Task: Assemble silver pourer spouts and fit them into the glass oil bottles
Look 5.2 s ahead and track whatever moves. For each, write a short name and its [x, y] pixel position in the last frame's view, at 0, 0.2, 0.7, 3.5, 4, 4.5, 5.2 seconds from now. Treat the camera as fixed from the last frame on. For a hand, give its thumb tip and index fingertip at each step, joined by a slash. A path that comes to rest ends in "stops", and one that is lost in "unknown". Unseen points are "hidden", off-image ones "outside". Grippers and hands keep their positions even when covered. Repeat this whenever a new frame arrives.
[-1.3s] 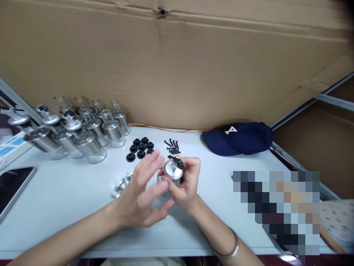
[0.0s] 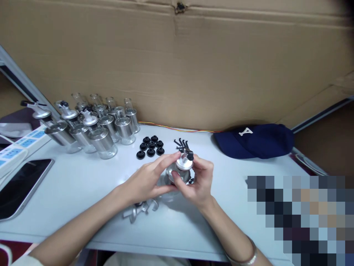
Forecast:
glass oil bottle with steel sleeve and spout: [179, 173] [172, 169] [122, 129] [121, 140] stops
silver pourer spout: hidden hidden hidden [161, 160] [167, 170] [174, 172] [171, 170]
left hand: [176, 188]/[180, 154] [174, 184]/[172, 147] [136, 136]/[101, 110] [163, 165]/[165, 160] [169, 176]/[173, 166] [173, 188]/[176, 172] [174, 186]/[174, 178]
right hand: [175, 171]/[187, 155] [175, 171]/[181, 151] [186, 163]/[190, 148] [196, 184]/[185, 184] [174, 166]/[171, 168] [178, 164]/[174, 165] [182, 163]/[176, 166]

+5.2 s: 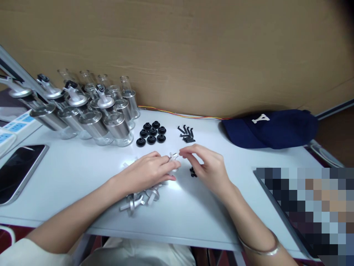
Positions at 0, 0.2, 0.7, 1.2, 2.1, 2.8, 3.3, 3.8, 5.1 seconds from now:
silver pourer spout: [173, 160] [174, 159] [174, 160] [174, 160] [177, 161] [178, 163] [180, 170] [181, 170] [177, 164]
small black spout tip cap: hidden hidden [190, 159] [187, 153] [183, 155] [185, 158] [188, 164] [188, 165] [182, 158]
left hand: [176, 177]/[177, 167] [176, 176]/[177, 167] [176, 176]/[178, 167] [175, 176]/[177, 167] [179, 181]/[180, 169] [181, 184]/[183, 171] [185, 191]/[184, 178] [182, 193]/[186, 177] [181, 185]/[180, 172]
right hand: [187, 152]/[180, 155] [193, 151]/[192, 154] [192, 158]/[191, 162] [188, 150]/[190, 155] [184, 154]/[186, 154] [188, 154]/[181, 151] [188, 164]/[172, 166] [188, 165]/[176, 166] [184, 155]/[181, 165]

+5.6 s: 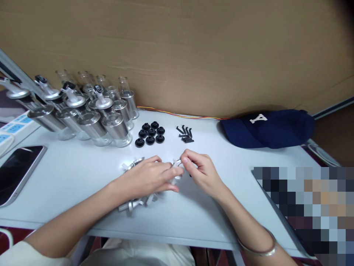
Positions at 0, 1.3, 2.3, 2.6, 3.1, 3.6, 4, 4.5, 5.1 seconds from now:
silver pourer spout: [177, 166] [185, 146] [175, 149] [180, 154] [182, 164] [181, 166] [180, 165] [180, 157] [175, 157]
black ribbed rubber stopper: [150, 140] [162, 140] [165, 147] [171, 154] [173, 161] [173, 164] [172, 164] [173, 159] [175, 163]
left hand: [180, 190]/[179, 173] [158, 143]/[160, 142] [164, 148]/[158, 145] [170, 158]/[169, 147] [173, 166]/[175, 157] [173, 171]/[173, 162] [174, 168]/[174, 161] [174, 170]/[177, 157] [172, 168]/[175, 154]
right hand: [180, 156]/[186, 170] [196, 141]/[194, 150] [183, 153]/[179, 160] [184, 151]/[178, 167] [183, 164]/[187, 181] [178, 165]/[191, 178] [177, 162]/[184, 176] [173, 162]/[168, 153] [176, 168]/[170, 158]

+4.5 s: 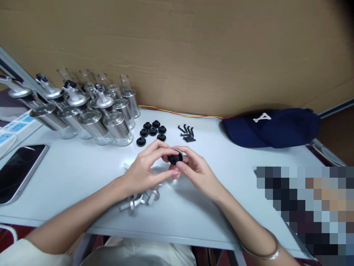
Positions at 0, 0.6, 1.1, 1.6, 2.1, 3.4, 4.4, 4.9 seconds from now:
silver pourer spout: [182, 157] [177, 156] [174, 162] [173, 169] [172, 177] [174, 153] [173, 154] [174, 159]
black ribbed rubber stopper: [175, 158] [176, 162] [174, 168] [172, 172] [172, 174] [173, 161] [170, 162] [171, 166]
small black spout tip cap: hidden hidden hidden hidden hidden [170, 141] [172, 146] [173, 148]
black plastic spout lever: hidden hidden hidden hidden hidden [190, 140] [198, 149] [196, 140]
left hand: [175, 169]/[179, 157] [174, 167]/[176, 153] [171, 175]/[184, 164] [169, 180]/[181, 175] [169, 180]/[181, 178] [172, 165]/[181, 151] [173, 165]/[176, 144] [173, 170]/[172, 136]
right hand: [174, 161]/[169, 152] [177, 168]/[172, 157] [172, 177]/[172, 169] [175, 179]/[173, 174] [176, 181]/[174, 176] [174, 165]/[178, 160] [203, 151]/[196, 146] [196, 143]/[197, 144]

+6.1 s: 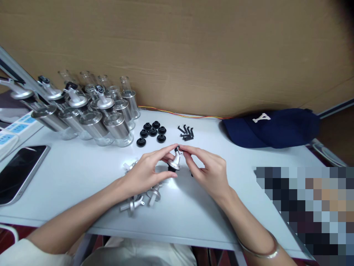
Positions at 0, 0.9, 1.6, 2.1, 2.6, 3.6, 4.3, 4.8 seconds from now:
silver pourer spout: [175, 161] [176, 159] [175, 159] [174, 157] [174, 156] [174, 161] [174, 156] [173, 149]
black ribbed rubber stopper: [172, 168] [172, 166] [172, 166] [171, 164] [170, 164] [171, 169] [171, 165] [173, 159]
black plastic spout lever: [179, 149] [184, 147] [179, 146] [178, 144] [178, 146] [179, 151] [178, 148] [174, 142]
left hand: [176, 174]/[179, 144] [176, 172]/[177, 145] [177, 172]/[177, 141] [176, 169]/[175, 140] [176, 169]/[174, 141] [176, 177]/[174, 148] [176, 171]/[174, 143] [170, 156]/[171, 142]
right hand: [187, 154]/[178, 150] [187, 151]/[182, 148] [186, 154]/[179, 151] [179, 159]/[176, 143] [174, 165]/[175, 143] [175, 166]/[175, 152] [175, 165]/[176, 148] [180, 159]/[176, 156]

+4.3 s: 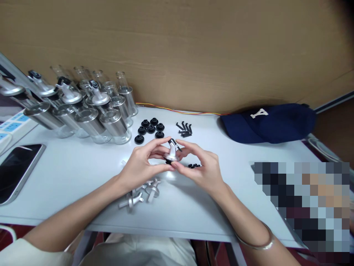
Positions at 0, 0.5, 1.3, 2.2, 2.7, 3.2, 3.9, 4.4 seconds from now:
silver pourer spout: [171, 153] [171, 146] [174, 149] [176, 149] [173, 153] [178, 143] [179, 142] [172, 159]
black ribbed rubber stopper: [169, 162] [171, 156] [175, 156] [174, 157] [172, 161] [178, 153] [179, 152] [172, 164]
black plastic spout lever: [175, 144] [172, 138] [170, 139] [176, 139] [173, 142] [176, 135] [178, 134] [173, 148]
left hand: [174, 168]/[171, 140] [168, 153]/[169, 138] [168, 154]/[173, 148] [169, 156]/[174, 150] [167, 157]/[172, 155] [135, 125]/[130, 109] [106, 107]/[93, 92] [72, 88]/[73, 83]
right hand: [173, 161]/[174, 144] [178, 155]/[174, 152] [181, 155]/[178, 157] [173, 162]/[181, 157] [171, 165]/[172, 156] [175, 158]/[169, 146] [177, 155]/[172, 148] [169, 165]/[164, 158]

